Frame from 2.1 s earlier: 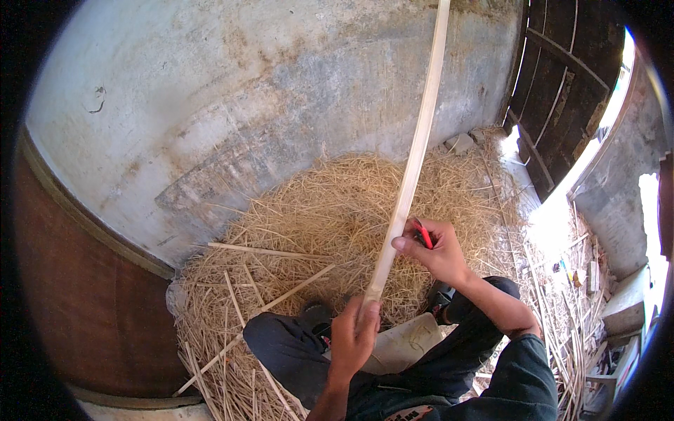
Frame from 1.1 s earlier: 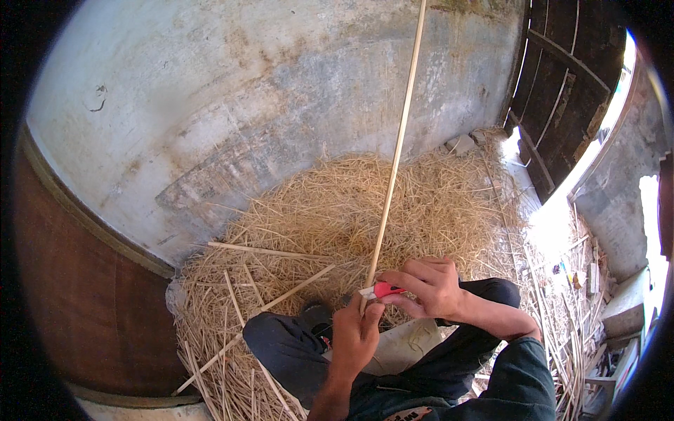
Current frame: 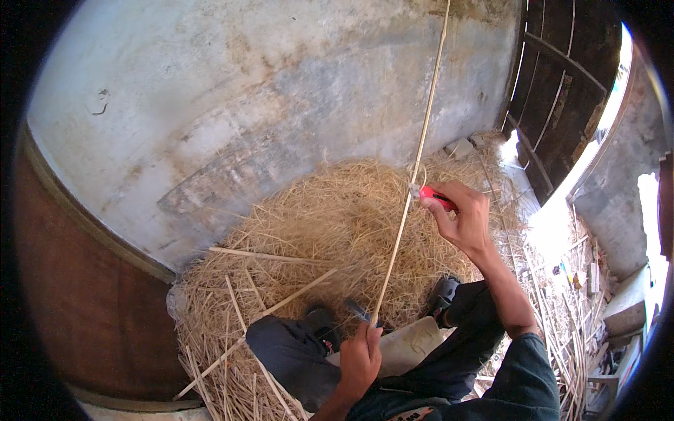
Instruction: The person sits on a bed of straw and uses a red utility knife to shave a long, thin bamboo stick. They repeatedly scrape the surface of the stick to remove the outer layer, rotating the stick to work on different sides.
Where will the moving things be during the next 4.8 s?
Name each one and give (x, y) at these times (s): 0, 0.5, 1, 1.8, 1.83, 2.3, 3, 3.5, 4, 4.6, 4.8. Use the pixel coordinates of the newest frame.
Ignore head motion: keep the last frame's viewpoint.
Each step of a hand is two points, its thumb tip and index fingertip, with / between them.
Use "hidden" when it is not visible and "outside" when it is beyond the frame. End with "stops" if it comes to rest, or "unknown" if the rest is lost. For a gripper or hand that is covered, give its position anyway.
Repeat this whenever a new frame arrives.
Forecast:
long thin bamboo strip: (417, 168) (413, 193) (421, 203) (406, 192) (409, 192) (412, 212) (365, 209) (386, 214) (295, 215) (349, 169) (393, 166)
red utility knife: (436, 197) (446, 138) (471, 114) (498, 125) (497, 123) (487, 113) (494, 128) (537, 116) (551, 147) (418, 281) (400, 297)
left hand: (377, 326)/(374, 326) (370, 354)/(365, 357) (350, 360)/(349, 368) (341, 351)/(331, 357) (340, 353)/(329, 358) (314, 369)/(302, 374) (286, 364)/(277, 369) (284, 364)/(273, 369) (248, 362)/(241, 369) (335, 323)/(349, 334) (364, 317)/(372, 328)
right hand: (425, 202)/(430, 191) (438, 136)/(443, 131) (469, 103)/(459, 111) (492, 96)/(475, 103) (492, 92)/(474, 100) (469, 114)/(467, 119) (479, 135)/(473, 133) (535, 104)/(518, 87) (538, 140)/(531, 136) (413, 286)/(412, 268) (396, 310)/(395, 288)

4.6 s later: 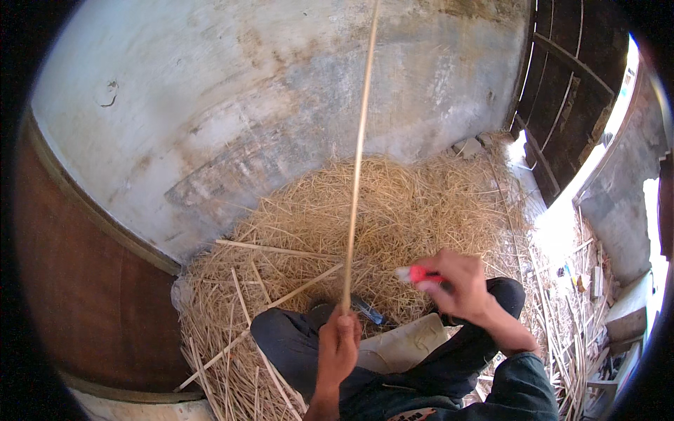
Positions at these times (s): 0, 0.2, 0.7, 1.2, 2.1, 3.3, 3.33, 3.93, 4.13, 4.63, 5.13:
long thin bamboo strip: (358, 163) (401, 160) (418, 161) (457, 188) (424, 164) (412, 221) (411, 221) (399, 219) (407, 206) (434, 208) (384, 246)
red utility knife: (424, 275) (406, 290) (405, 286) (489, 160) (408, 288) (456, 128) (454, 128) (454, 168) (446, 179) (467, 201) (535, 156)
left hand: (341, 316)/(354, 327) (370, 310)/(377, 322) (384, 306)/(377, 312) (388, 338)/(380, 341) (387, 317)/(385, 319) (351, 373)/(352, 373) (350, 373)/(351, 372) (282, 346)/(273, 329) (332, 314)/(339, 292) (372, 325)/(367, 341) (350, 346)/(341, 344)
right hand: (419, 280)/(418, 261) (402, 303)/(401, 280) (403, 295)/(404, 276) (480, 160)/(482, 152) (405, 292)/(407, 277) (449, 130)/(452, 126) (448, 130)/(451, 126) (444, 173)/(446, 160) (433, 186)/(439, 172) (454, 203)/(466, 195) (534, 159)/(534, 161)

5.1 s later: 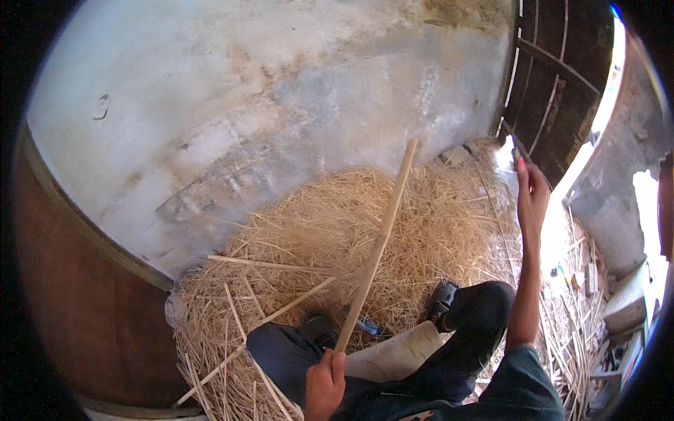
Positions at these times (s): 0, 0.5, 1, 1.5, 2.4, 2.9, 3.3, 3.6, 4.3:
long thin bamboo strip: (376, 256) (358, 233) (414, 237) (433, 240) (412, 241) (393, 270) (410, 242) (438, 241) (446, 246)
red utility knife: (521, 160) (451, 229) (433, 246) (459, 233) (429, 262) (394, 308) (410, 282) (456, 243) (485, 227)
left hand: (346, 355)/(337, 353) (329, 322)/(347, 342) (376, 323)/(385, 338) (362, 341)/(366, 335) (377, 348)/(385, 346) (363, 377)/(369, 381) (357, 356)/(366, 347) (347, 381)/(331, 356) outside
right hand: (520, 163)/(521, 165) (432, 233)/(424, 224) (407, 254)/(402, 247) (438, 231)/(442, 238) (405, 270)/(404, 263) (381, 322)/(375, 310) (387, 295)/(380, 287) (435, 247)/(428, 238) (467, 225)/(463, 215)

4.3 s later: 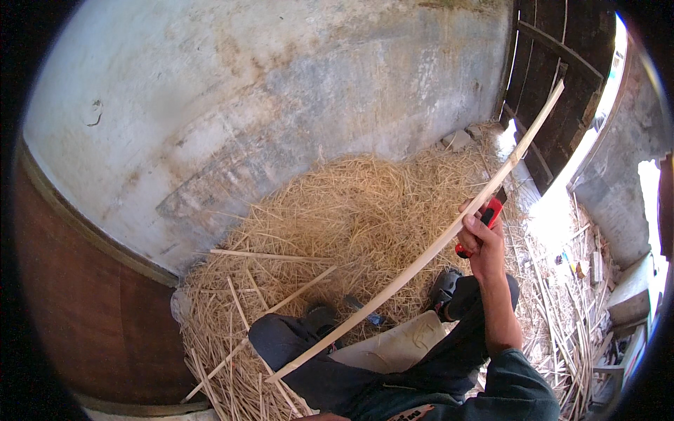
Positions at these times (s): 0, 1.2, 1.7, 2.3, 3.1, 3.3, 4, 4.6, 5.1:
long thin bamboo strip: (444, 239) (470, 233) (467, 233) (447, 234) (461, 217) (450, 206) (441, 192) (451, 183) (429, 173)
red utility knife: (485, 219) (509, 215) (508, 214) (489, 215) (513, 190) (512, 178) (450, 248) (454, 237) (406, 286)
left hand: outside (357, 413)/(358, 407) outside/(385, 406) outside/(412, 384) (353, 333)/(349, 329) (348, 320)/(348, 333) (405, 303)/(406, 300) (399, 312)/(396, 316) (399, 301)/(385, 296)
right hand: (467, 217)/(462, 205) (494, 211)/(487, 203) (493, 210)/(484, 199) (470, 209)/(462, 203) (500, 177)/(493, 169) (503, 166)/(498, 154) (419, 247)/(433, 211) (432, 229)/(449, 196) (400, 296)/(401, 278)

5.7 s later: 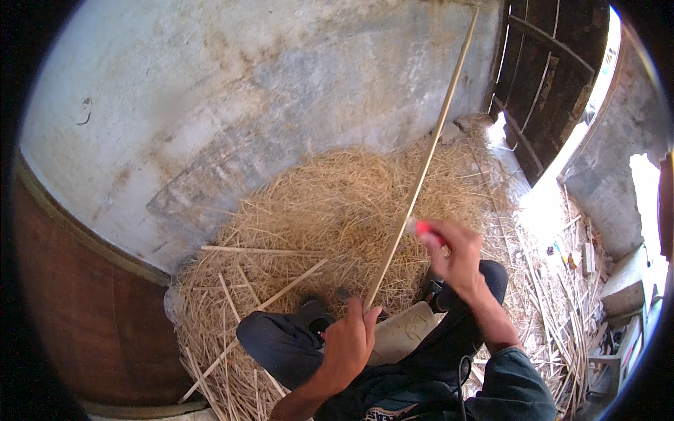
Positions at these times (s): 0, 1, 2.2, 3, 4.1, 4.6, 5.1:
long thin bamboo strip: (425, 168) (405, 193) (415, 163) (417, 218) (405, 180) (403, 183) (440, 146)
red utility knife: (431, 233) (474, 138) (400, 263) (476, 136) (492, 167) (444, 192) (465, 157)
left hand: (375, 309)/(362, 310) (330, 348)/(324, 355) (374, 315)/(365, 318) (326, 361)/(321, 357) (313, 333)/(325, 348) (344, 306)/(360, 330) (378, 263)/(383, 278)
right hand: (419, 238)/(423, 225) (473, 136)/(464, 143) (399, 270)/(402, 256) (474, 131)/(467, 139) (501, 143)/(486, 135) (436, 178)/(413, 176) (436, 147)/(434, 133)

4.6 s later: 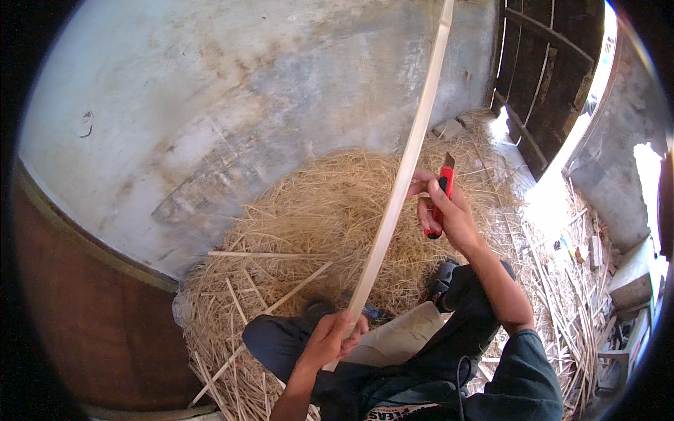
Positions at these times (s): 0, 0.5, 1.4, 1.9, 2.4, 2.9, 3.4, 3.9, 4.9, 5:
long thin bamboo strip: (401, 184) (436, 145) (394, 147) (394, 148) (372, 149) (364, 148) (385, 148) (410, 150) (408, 154) (420, 153)
red utility knife: (442, 192) (462, 155) (410, 219) (411, 219) (395, 223) (375, 247) (394, 215) (430, 170) (433, 182) (428, 187)
left hand: (346, 309)/(363, 331) (379, 265)/(385, 279) (362, 265)/(372, 287) (368, 263)/(378, 268) (357, 261)/(370, 266) (358, 262)/(362, 267) (362, 266)/(362, 282) (374, 274)/(373, 282) (366, 274)/(369, 291) (368, 274)/(371, 288)
right hand: (433, 178)/(411, 176) (432, 146)/(430, 132) (385, 230)/(388, 208) (382, 234)/(386, 218) (385, 235)/(384, 217) (374, 256)/(371, 240) (387, 225)/(388, 209) (422, 173)/(426, 163) (409, 185)/(409, 182) (399, 194)/(402, 189)

